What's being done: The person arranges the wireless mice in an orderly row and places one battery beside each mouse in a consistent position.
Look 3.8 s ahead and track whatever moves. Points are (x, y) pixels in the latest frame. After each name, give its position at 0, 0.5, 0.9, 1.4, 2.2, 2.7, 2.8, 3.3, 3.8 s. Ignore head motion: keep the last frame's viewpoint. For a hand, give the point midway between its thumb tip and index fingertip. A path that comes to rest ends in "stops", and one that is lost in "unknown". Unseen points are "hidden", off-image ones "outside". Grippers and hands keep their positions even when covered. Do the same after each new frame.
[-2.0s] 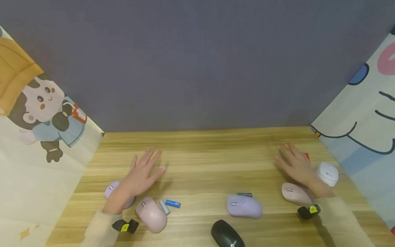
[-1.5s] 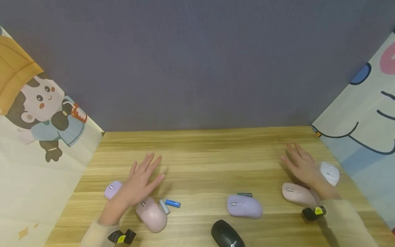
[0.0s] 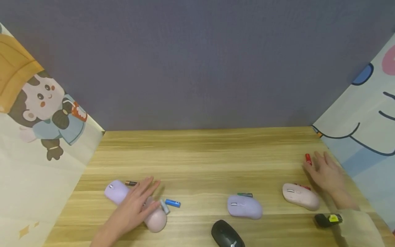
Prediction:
white wireless mouse: (331, 175) (331, 175) (331, 175) (329, 172) (328, 172) (326, 169) (326, 168) (319, 162) (308, 156)
left hand: (160, 194) (160, 198) (161, 204) (161, 207) stops
right hand: (315, 157) (320, 160) (326, 163) (328, 168) (328, 167) (327, 165) (326, 165) (319, 158) (306, 152)

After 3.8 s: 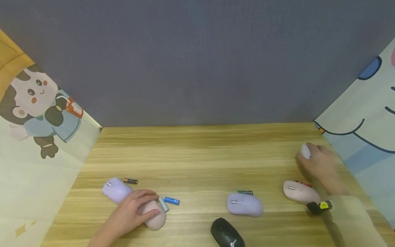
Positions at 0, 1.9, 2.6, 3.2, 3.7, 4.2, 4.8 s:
white wireless mouse: (310, 154) (280, 141) (270, 138) stops
right hand: (308, 149) (278, 138) (267, 135) stops

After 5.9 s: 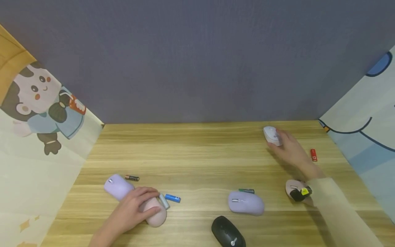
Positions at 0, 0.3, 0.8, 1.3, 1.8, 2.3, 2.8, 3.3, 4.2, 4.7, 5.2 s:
white wireless mouse: (272, 136) (275, 123) stops
pink wireless mouse: (299, 191) (299, 191) (299, 191) (299, 191) (299, 191) (299, 191) (299, 191) (299, 191) (302, 173) stops
right hand: (275, 137) (277, 142) (280, 142) (283, 147) (283, 148) (284, 155) (286, 161) (290, 169) (294, 176) stops

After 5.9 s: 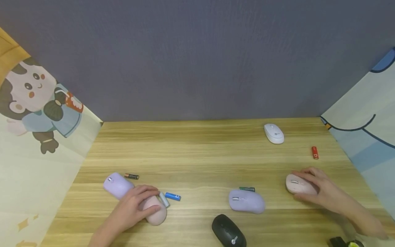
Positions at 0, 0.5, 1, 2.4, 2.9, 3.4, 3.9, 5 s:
pink wireless mouse: (302, 186) (300, 178) (292, 170) (266, 155) (261, 152) (251, 148) (245, 144) (233, 135)
right hand: (297, 187) (295, 180) (288, 171) (263, 155) (258, 152) (249, 149) (243, 144) (232, 134)

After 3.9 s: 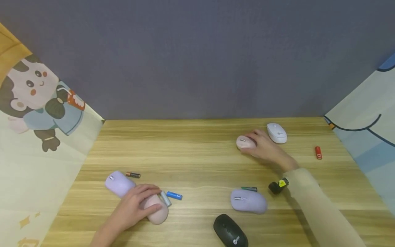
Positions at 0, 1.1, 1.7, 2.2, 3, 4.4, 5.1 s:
pink wireless mouse: (248, 143) (236, 134) (232, 133) stops
right hand: (245, 144) (235, 133) (233, 131) stops

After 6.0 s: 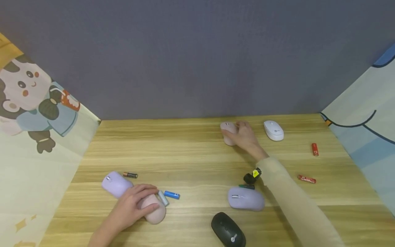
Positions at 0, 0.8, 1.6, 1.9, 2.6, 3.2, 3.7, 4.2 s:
left hand: (158, 201) (159, 200) (158, 201) (158, 201) (158, 199) (153, 193) (140, 183) (129, 181)
right hand: (232, 127) (235, 131) (238, 139) (237, 145) (237, 166) (237, 177) (236, 184) (236, 189)

